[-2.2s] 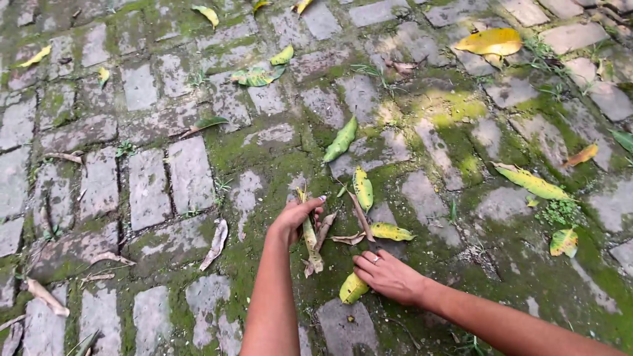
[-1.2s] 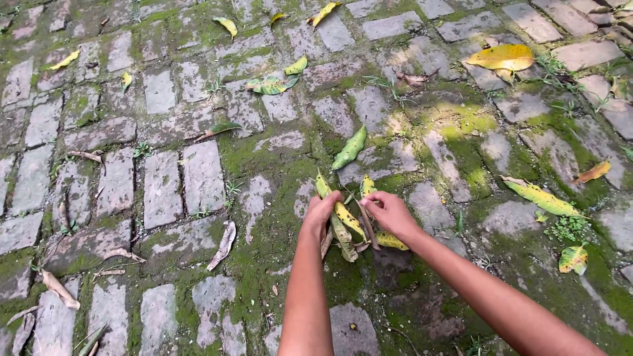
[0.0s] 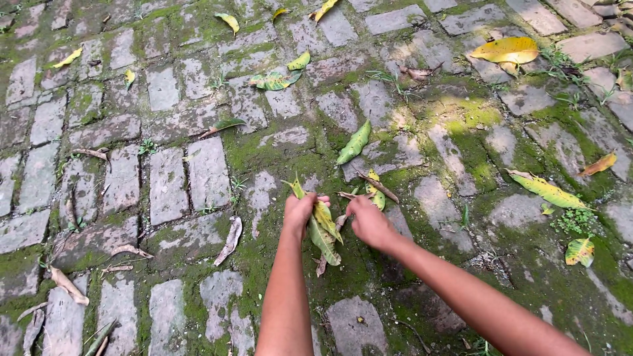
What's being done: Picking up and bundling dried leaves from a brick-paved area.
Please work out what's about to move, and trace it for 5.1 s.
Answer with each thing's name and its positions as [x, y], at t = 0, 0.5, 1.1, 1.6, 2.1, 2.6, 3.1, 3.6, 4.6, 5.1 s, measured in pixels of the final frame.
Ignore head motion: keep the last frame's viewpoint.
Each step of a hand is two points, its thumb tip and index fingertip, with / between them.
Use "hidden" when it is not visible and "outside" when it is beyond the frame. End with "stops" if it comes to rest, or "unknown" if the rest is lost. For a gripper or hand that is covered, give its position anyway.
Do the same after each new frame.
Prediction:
bundle of dried leaves: [318, 223] [317, 229] [323, 230] [334, 235] [331, 229] [329, 228] [327, 230] [326, 228] [329, 227] [325, 231]
yellow-green spotted leaf: [375, 190] [375, 190] [375, 190] [375, 190] [375, 190] [372, 197] [371, 194] [368, 197] [349, 210] hidden
thin rolled brown leaf: [380, 187] [380, 187] [372, 184] [370, 199] [344, 216] hidden hidden hidden hidden hidden
small twisted brown leaf: [349, 196] [349, 196] [349, 196] [367, 205] [345, 221] hidden hidden hidden hidden hidden
narrow pinkish-brown dried leaf: [331, 242] [353, 187] [329, 214] [341, 224] hidden hidden hidden hidden hidden hidden
left hand: [315, 196]/[319, 196] [324, 199]/[319, 203] [326, 203]/[320, 202] [342, 208]/[339, 206] [336, 205]/[335, 209] [332, 200]/[326, 202] [332, 203]/[322, 204] [332, 201]/[327, 205] [339, 197]/[339, 201] [335, 200]/[317, 200]
right hand: [358, 220]/[352, 215] [375, 218]/[367, 213] [369, 215]/[375, 188] [382, 218]/[379, 217] [347, 215]/[341, 204] [380, 213]/[370, 198] [384, 233]/[367, 218] [401, 228]/[384, 216] [349, 220]/[355, 223] [357, 199]/[356, 202]

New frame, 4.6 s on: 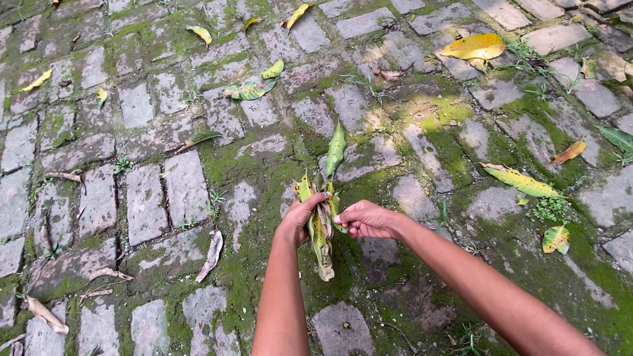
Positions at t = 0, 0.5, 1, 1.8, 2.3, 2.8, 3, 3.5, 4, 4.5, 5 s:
bundle of dried leaves: [318, 227] [315, 232] [319, 230] [319, 224] [319, 212] [377, 190] [437, 175] [467, 187] [577, 185] [502, 181] [535, 209]
curled light green leaf: [335, 149] [335, 149] [335, 149] [327, 166] [339, 189] hidden hidden hidden hidden hidden hidden
small green and orange mottled leaf: [556, 238] [556, 238] [556, 238] [556, 238] [556, 238] [556, 238] [556, 238] [556, 238] [556, 238] [558, 251] [543, 236]
left hand: [325, 197]/[326, 202] [321, 201]/[305, 203] [327, 200]/[297, 202] [316, 193]/[319, 198] [322, 182]/[336, 185] [391, 164]/[388, 168] [452, 152]/[447, 153] [503, 153]/[487, 164] [612, 157]/[593, 160] [525, 159]/[501, 163] [556, 186]/[526, 188]
right hand: [337, 219]/[342, 222] [345, 198]/[344, 201] [364, 202]/[348, 187] [346, 202]/[325, 188] [361, 199]/[356, 216] [440, 160]/[432, 152] [458, 160]/[461, 159] [507, 180]/[502, 175] [575, 268]/[567, 248] [558, 278]/[541, 270] [610, 238]/[603, 233]

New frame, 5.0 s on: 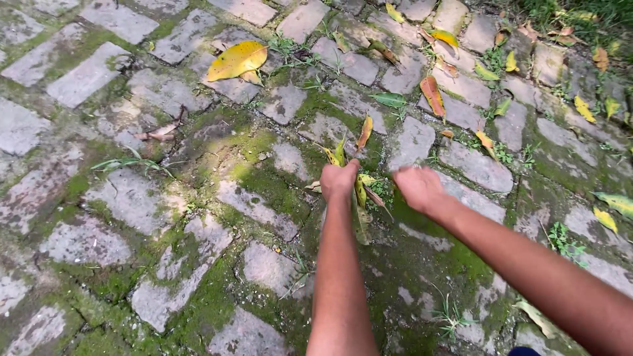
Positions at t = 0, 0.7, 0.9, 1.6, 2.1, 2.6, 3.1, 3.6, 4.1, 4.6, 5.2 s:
bundle of dried leaves: [354, 188] [303, 196] [295, 202] [291, 195] [292, 192] [301, 186] [310, 181] [318, 183] [313, 173] [352, 147] [363, 117]
small green and orange mottled leaf: [371, 210] [346, 206] [346, 205] [347, 217] hidden hidden hidden hidden hidden hidden hidden
long yellow-green speckled leaf: [356, 182] [327, 186] [326, 188] [333, 211] [335, 214] [315, 170] [315, 174] [322, 172] hidden hidden hidden
small orange-brown leaf: [365, 133] [365, 133] [365, 133] [365, 133] [365, 133] [365, 133] [365, 133] [359, 143] [369, 147] [389, 135] [384, 104]
left hand: [356, 163]/[340, 171] [297, 169]/[285, 180] [288, 173]/[273, 184] [288, 169]/[287, 177] [287, 167]/[285, 174] [291, 153]/[295, 167] [308, 157]/[305, 162] [318, 164]/[313, 167] [317, 152]/[311, 156] [362, 126]/[354, 132] [372, 96]/[365, 104]
right hand: [408, 183]/[402, 179] [353, 194]/[352, 194] [353, 193]/[346, 189] [349, 216]/[346, 216] [352, 211]/[350, 212] [317, 170]/[310, 158] [339, 164]/[345, 159] [349, 170]/[348, 146] [362, 165]/[349, 155] [380, 165]/[368, 146] [382, 172]/[370, 157]

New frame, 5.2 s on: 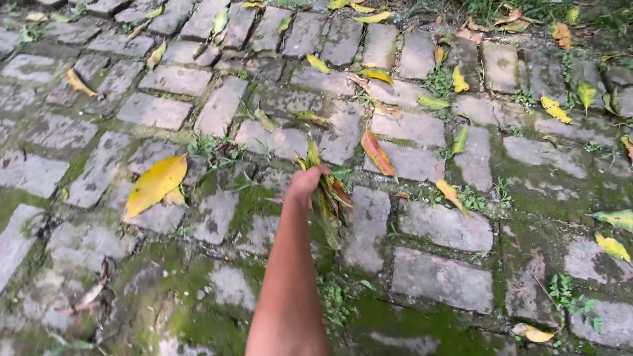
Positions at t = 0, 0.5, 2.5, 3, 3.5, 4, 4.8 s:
bundle of dried leaves: [324, 193] [338, 208] [242, 216] [290, 214] [280, 220] [283, 212] [274, 222]
small orange-brown leaf: [338, 190] [346, 202] hidden hidden hidden hidden hidden
dark green leaf: [336, 180] [336, 180] hidden [324, 202] [294, 215] hidden hidden
red-orange leaf: [378, 153] [378, 153] [378, 153] [378, 153] [364, 170] [305, 192] [317, 203]
narrow yellow-orange leaf: [450, 194] [450, 194] [450, 194] [450, 194] [450, 194] [450, 194] [331, 185]
left hand: [327, 171]/[323, 175] [323, 186]/[314, 198] [237, 196]/[238, 199] [294, 194]/[311, 195] [278, 197]/[284, 200] [283, 191]/[288, 194] [273, 199]/[282, 200]
right hand: outside/[309, 354] [397, 276]/[392, 275] [513, 295]/[492, 284] [335, 203]/[341, 202] [372, 198]/[372, 179] [331, 223]/[326, 208] [334, 218]/[339, 203]

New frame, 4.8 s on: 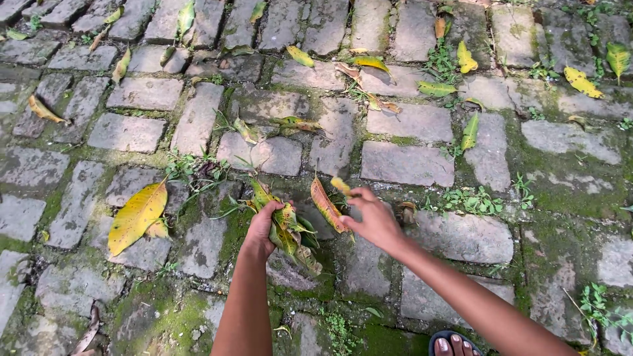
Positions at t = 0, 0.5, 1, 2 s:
bundle of dried leaves: [284, 227] [138, 252] [168, 233] [181, 214]
red-orange leaf: [327, 205] [336, 205] [307, 138] [185, 178]
large broad yellow leaf: [137, 218] [137, 218] [140, 214] [117, 231]
left hand: [281, 203]/[290, 203] [143, 222]/[142, 230] [177, 223]/[161, 214] [148, 191]/[177, 190]
right hand: [348, 219]/[351, 200] [344, 206]/[344, 192] [321, 140]/[322, 134] [201, 196]/[193, 196]

